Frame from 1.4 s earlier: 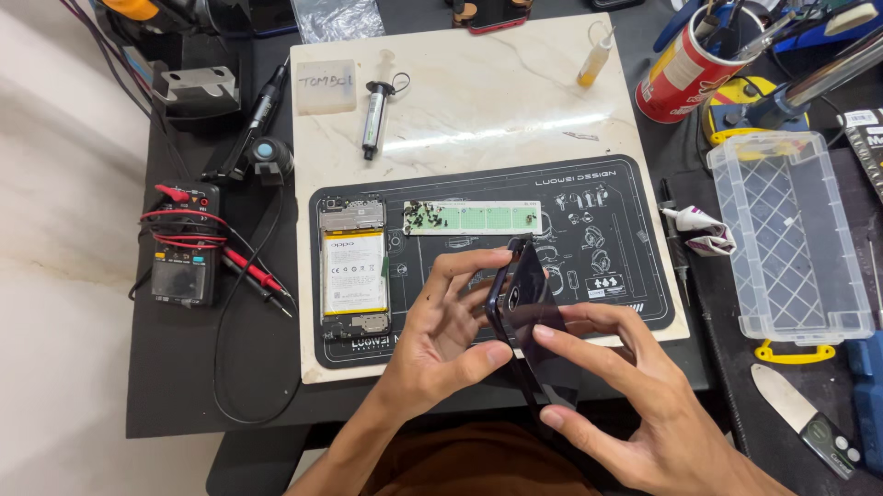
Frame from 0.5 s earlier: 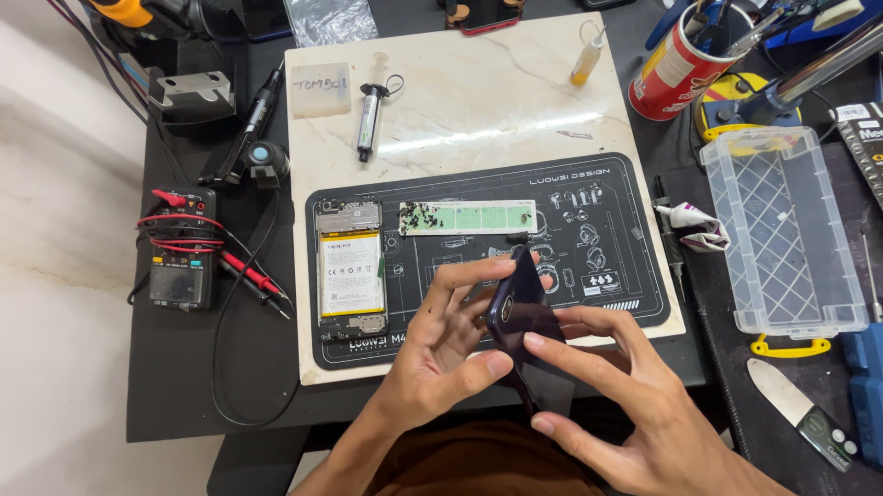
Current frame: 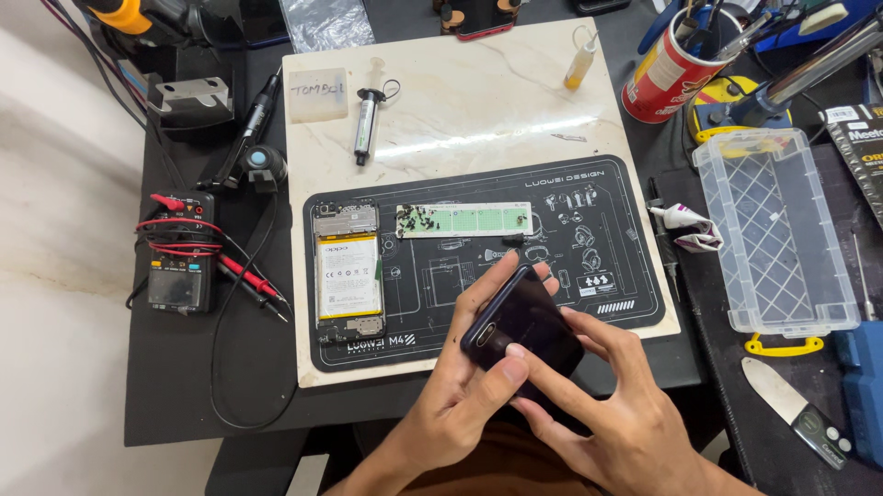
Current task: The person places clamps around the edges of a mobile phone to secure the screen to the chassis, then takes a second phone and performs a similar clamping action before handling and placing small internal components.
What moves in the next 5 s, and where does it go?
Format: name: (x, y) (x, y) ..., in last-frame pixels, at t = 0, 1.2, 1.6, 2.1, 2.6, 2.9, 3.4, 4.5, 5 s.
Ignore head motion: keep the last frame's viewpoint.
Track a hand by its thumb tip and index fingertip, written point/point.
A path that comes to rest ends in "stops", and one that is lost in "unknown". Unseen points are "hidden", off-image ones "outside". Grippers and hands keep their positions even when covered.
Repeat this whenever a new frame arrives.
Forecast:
dark purple phone back cover: (527, 338) (587, 408) (588, 408) (582, 407) (584, 413) (587, 413) (576, 398) (539, 316) (562, 310)
left hand: (516, 356)/(511, 262) (570, 402)/(591, 315) (574, 405)/(599, 321) (570, 382)/(587, 306) (570, 380)/(589, 313) (575, 387)/(593, 319) (564, 375)/(582, 302) (384, 271)/(284, 217) (388, 279)/(280, 225)
right hand: (520, 410)/(515, 352) (635, 366)/(625, 358) (633, 371)/(627, 358) (617, 369)/(609, 338) (615, 370)/(604, 338) (618, 369)/(615, 345) (609, 372)/(597, 315) (559, 399)/(557, 282) (611, 370)/(577, 272)

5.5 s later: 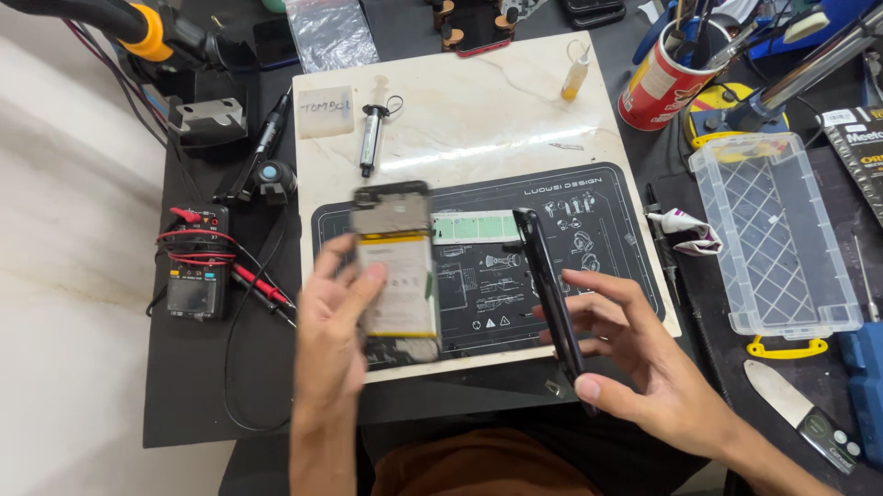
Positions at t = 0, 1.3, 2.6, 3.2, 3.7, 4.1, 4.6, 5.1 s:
dark purple phone back cover: (552, 306) (520, 299) (555, 320) (563, 322) (566, 350) (568, 340) (545, 315) (505, 307)
phone chassis with battery and black screen: (396, 274) (506, 303) hidden hidden hidden hidden hidden hidden
left hand: (379, 268)/(373, 235) (525, 346)/(490, 260) (517, 326)/(532, 299) (537, 331)/(550, 298) (540, 361)/(566, 330) (545, 348)/(551, 304) (533, 329)/(521, 300) (477, 325)/(479, 299)
right hand: (583, 385)/(574, 279) (533, 391)/(528, 303) (589, 346)/(584, 302) (618, 337)/(614, 309) (598, 369)/(600, 346) (619, 348)/(617, 323) (575, 324)/(565, 303) (526, 329)/(531, 288)

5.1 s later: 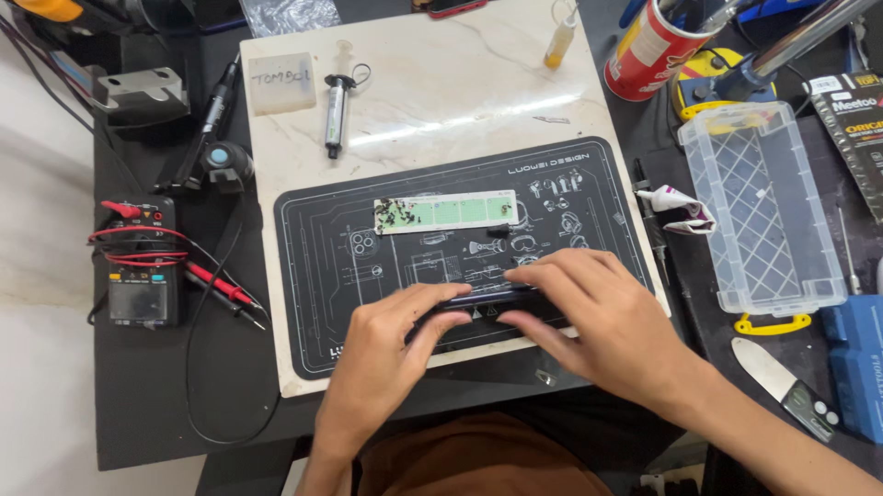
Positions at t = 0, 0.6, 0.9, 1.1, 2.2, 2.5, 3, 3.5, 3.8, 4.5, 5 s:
dark purple phone back cover: (490, 299) (475, 322) (494, 323) (496, 330) (479, 343) (501, 323) (446, 317) (435, 327) (430, 335) (500, 254) (540, 246)
left hand: (459, 319)/(461, 290) (471, 354)/(458, 277) (451, 354)/(477, 330) (453, 365)/(476, 343) (447, 384)/(477, 357) (465, 365)/(458, 296) (471, 334)/(474, 297) (481, 355)/(480, 320) (481, 360)/(477, 329) (368, 287)/(386, 230) (457, 259)/(474, 217)
right hand: (513, 323)/(519, 280) (516, 334)/(508, 310) (537, 361)/(540, 347) (535, 409)/(559, 383) (520, 419)/(524, 408) (556, 398)/(547, 391) (513, 429)/(490, 428) (518, 394)/(524, 372) (509, 396)/(514, 385) (559, 304)/(551, 294) (590, 259)/(566, 261)

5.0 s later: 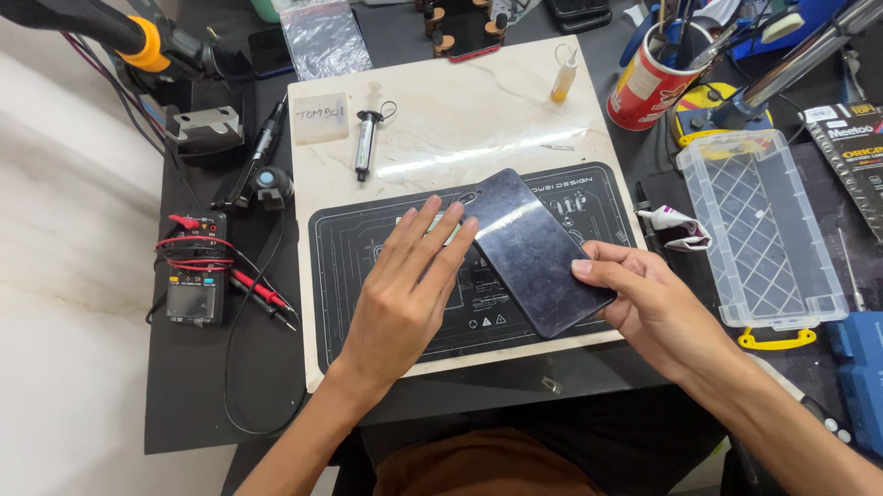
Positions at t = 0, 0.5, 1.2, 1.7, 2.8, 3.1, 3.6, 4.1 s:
dark purple phone back cover: (535, 254) (540, 250) (544, 239) (537, 248) (575, 212) stops
left hand: (460, 264)/(473, 224) (465, 244)/(463, 235) (476, 235)/(465, 220) (496, 250)/(494, 213) (449, 223)/(450, 213) (457, 234)/(463, 225) (469, 252)/(483, 201) (471, 246)/(467, 233)
right hand: (581, 263)/(560, 267) (598, 252)/(569, 257) (603, 240)/(581, 244) (592, 251)/(561, 254) (634, 220)/(596, 213) (633, 219)/(595, 214) (636, 216)/(602, 210) (635, 218)/(602, 210)

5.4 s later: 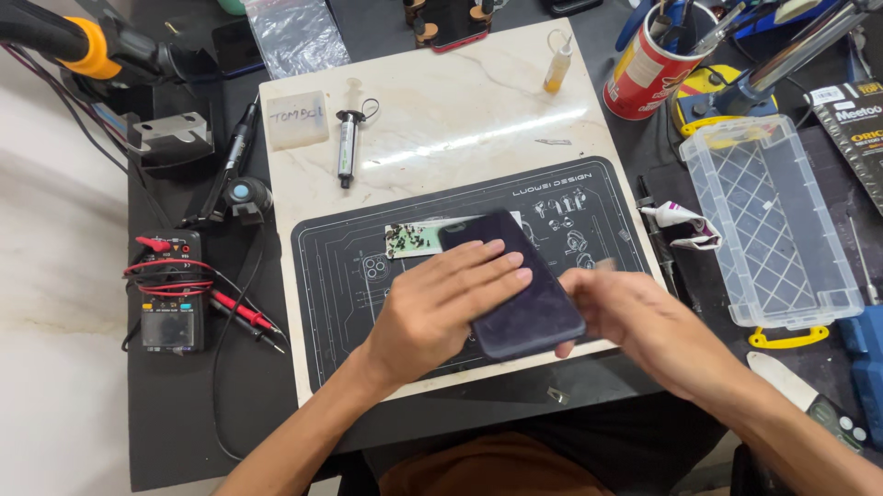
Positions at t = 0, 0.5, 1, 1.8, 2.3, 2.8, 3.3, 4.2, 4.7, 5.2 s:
dark purple phone back cover: (510, 284) (514, 345) (518, 353) (545, 315) (522, 312) hidden hidden hidden hidden hidden
phone chassis with battery and black screen: hidden hidden hidden hidden hidden (422, 250) (388, 257) (428, 296) (439, 304) (440, 305)
red-edged phone with attached clamps: (453, 19) (453, 19) (453, 19) (453, 19) (453, 19) (453, 19) outside (565, 207) (586, 236) (578, 229)
small black and tan screw clamp: (425, 34) (425, 34) (425, 34) (425, 34) (425, 34) (425, 34) (404, 37) (575, 266) (582, 293) (577, 289)
left hand: (486, 288)/(522, 273) (504, 363)/(532, 331) (493, 371)/(521, 347) (508, 359)/(516, 350) (510, 344)/(520, 301) (414, 230)/(425, 222) (384, 240)/(395, 245) (426, 276)/(432, 274) (435, 287)/(442, 280) (436, 286)/(443, 277)
right hand: (585, 275)/(546, 306) (539, 371)/(589, 331) (553, 368)/(566, 361) (578, 349)/(572, 341) (554, 329)/(567, 310) (428, 120)/(463, 69) (403, 43)/outside (547, 274)/(601, 208) (572, 305)/(608, 284) (581, 318)/(579, 279)

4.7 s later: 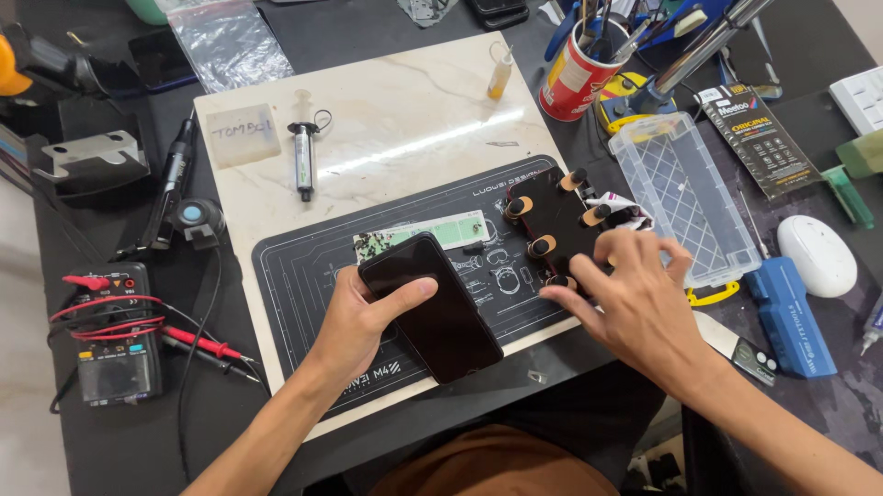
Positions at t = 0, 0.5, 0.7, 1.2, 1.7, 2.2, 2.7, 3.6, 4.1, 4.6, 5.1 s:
phone chassis with battery and black screen: (432, 307) (433, 307) (435, 307) (437, 310) (438, 325) (435, 328) (436, 331) (439, 323) (442, 324) stops
small black and tan screw clamp: (559, 284) (555, 281) (556, 284) (558, 294) (500, 261) (468, 274) (462, 281) (454, 268) (461, 272) stops
left hand: (428, 291)/(432, 283) (428, 289)/(432, 281) (431, 289)/(432, 280) (433, 291)/(439, 277) (437, 299)/(446, 281) (438, 300)/(449, 279) (441, 303)/(449, 280) (434, 293)/(446, 281) (442, 298)/(450, 286) stops
right hand: (552, 295)/(582, 273) (562, 307)/(557, 271) (579, 300)/(555, 276) (559, 315)/(543, 288) (516, 285)/(500, 247) (478, 292)/(459, 255) (478, 298)/(455, 264) (469, 278)/(459, 257) (518, 274)/(530, 227) (558, 261)/(554, 231) (617, 229)/(614, 203)

